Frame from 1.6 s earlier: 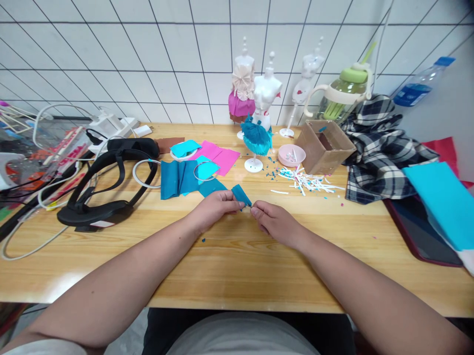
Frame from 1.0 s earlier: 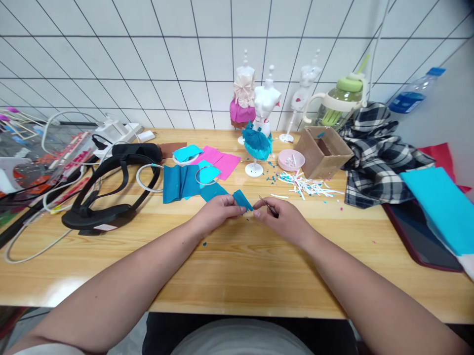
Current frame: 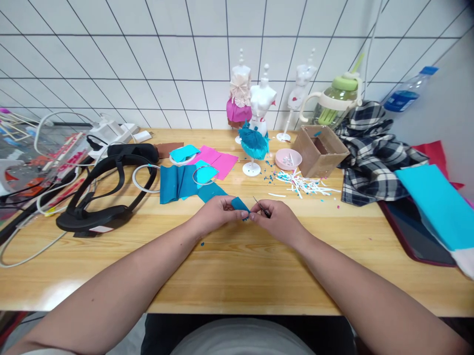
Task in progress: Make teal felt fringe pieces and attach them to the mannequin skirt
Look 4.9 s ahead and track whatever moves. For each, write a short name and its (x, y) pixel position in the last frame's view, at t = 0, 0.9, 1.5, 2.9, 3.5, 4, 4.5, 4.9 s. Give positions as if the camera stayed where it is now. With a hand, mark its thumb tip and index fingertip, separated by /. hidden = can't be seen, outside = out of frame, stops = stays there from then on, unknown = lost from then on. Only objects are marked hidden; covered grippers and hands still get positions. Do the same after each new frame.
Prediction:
small teal felt piece: (240, 205) (233, 196) stops
black thread snips: (263, 209) (246, 210) (247, 210) (250, 212) (250, 213) (247, 210) (246, 211) (250, 207)
left hand: (251, 216)/(248, 214) (243, 200)/(239, 203) (244, 201)/(240, 203) (244, 206)/(241, 207) (245, 206)/(240, 207) (243, 201)/(240, 205) stops
right hand: (250, 215)/(251, 217) (246, 214)/(246, 220) (245, 215)/(246, 221) (252, 212)/(253, 224) (253, 214)/(257, 225) (247, 213)/(248, 221) (247, 212)/(248, 220) (250, 211)/(252, 220)

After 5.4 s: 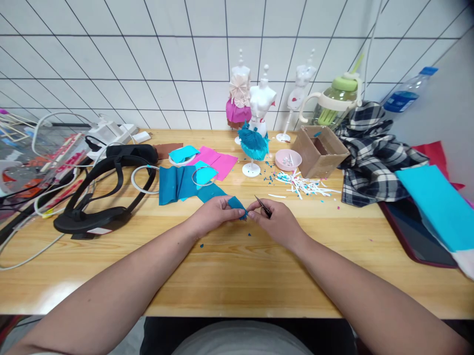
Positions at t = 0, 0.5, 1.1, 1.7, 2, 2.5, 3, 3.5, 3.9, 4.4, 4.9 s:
small teal felt piece: (237, 206) (234, 202) (237, 206) (245, 210) (240, 212) (241, 212) (248, 208) (250, 209) (241, 207) (236, 202) (237, 205)
black thread snips: (264, 207) (302, 179) (261, 208) (267, 198) (268, 201) (270, 200) (274, 193) (273, 195) (271, 195) (256, 209) (252, 210)
left hand: (248, 213)/(245, 215) (246, 209)/(241, 213) (250, 213)/(242, 217) (241, 207)/(249, 209) (247, 212)/(249, 210) (247, 211)/(248, 210) (248, 213)/(246, 210) (249, 215)/(251, 212) (248, 210)/(250, 207) (245, 202)/(243, 203) (247, 203)/(243, 207)
right hand: (250, 214)/(248, 212) (294, 184)/(291, 178) (248, 212)/(248, 214) (259, 201)/(257, 210) (258, 199)/(254, 209) (258, 207)/(256, 207) (263, 197)/(265, 198) (262, 197)/(264, 198) (259, 196)/(260, 197) (257, 202)/(258, 219) (251, 209)/(257, 223)

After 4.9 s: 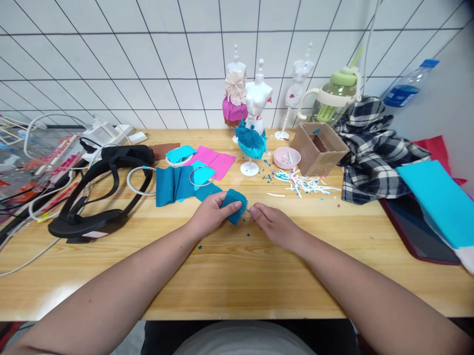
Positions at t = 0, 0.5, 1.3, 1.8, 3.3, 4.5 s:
black thread snips: (250, 210) (249, 212) (251, 214) (250, 216) (266, 206) (251, 212)

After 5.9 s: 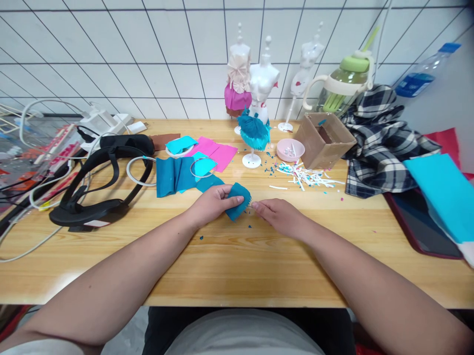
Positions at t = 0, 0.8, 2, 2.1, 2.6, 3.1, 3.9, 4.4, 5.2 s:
small teal felt piece: (238, 200) (251, 194) (196, 177) (193, 175) (204, 175) (217, 183) (239, 190) (244, 195) (244, 193)
black thread snips: (253, 205) (276, 187) (266, 187) (297, 174) (240, 250) (276, 185) (266, 184) (271, 185) (271, 185)
left hand: (247, 199)/(246, 200) (249, 204)/(249, 202) (209, 169)/(212, 170) (206, 168)/(208, 171) (212, 170)/(214, 174) (217, 177)/(219, 181) (244, 197)/(242, 192) (236, 199)/(240, 196) (242, 213)/(242, 216)
right hand: (251, 204)/(265, 220) (259, 192)/(265, 195) (256, 188)/(252, 198) (278, 171)/(270, 180) (240, 254)/(221, 256) (266, 188)/(261, 185) (265, 192)/(258, 184) (258, 206)/(247, 206) (250, 212)/(249, 213)

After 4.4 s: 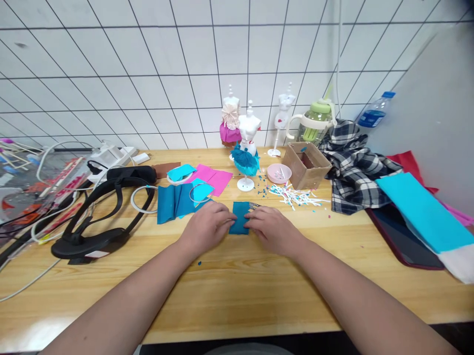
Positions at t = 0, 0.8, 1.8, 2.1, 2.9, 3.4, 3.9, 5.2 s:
small teal felt piece: (240, 218) (241, 216) (239, 217) (242, 217) (240, 220) (240, 222) (240, 223) (241, 230)
left hand: (233, 223)/(237, 219) (239, 236)/(240, 238) (239, 232)/(240, 235) stops

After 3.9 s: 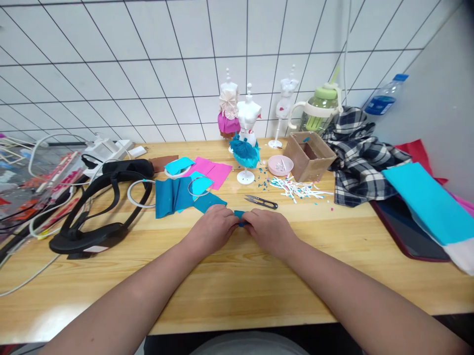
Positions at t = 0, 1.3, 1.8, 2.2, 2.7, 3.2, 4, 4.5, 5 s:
small teal felt piece: (240, 217) (241, 224) (245, 227) (242, 226) (242, 207) (240, 208) (241, 213) stops
left hand: (238, 224)/(240, 226) (238, 225)/(239, 226) (234, 224)/(235, 225) (238, 224)/(237, 228) (243, 213)/(242, 209) (238, 208)/(239, 206) (242, 220)/(243, 201) (238, 214)/(242, 214) (238, 215)/(240, 215)
right hand: (248, 225)/(248, 226) (248, 223)/(247, 226) (243, 231)/(242, 222) (245, 225)/(246, 229) (246, 210)/(245, 210) (242, 213)/(241, 207) (249, 214)/(249, 217) (245, 214)/(247, 218) (278, 205)/(275, 204)

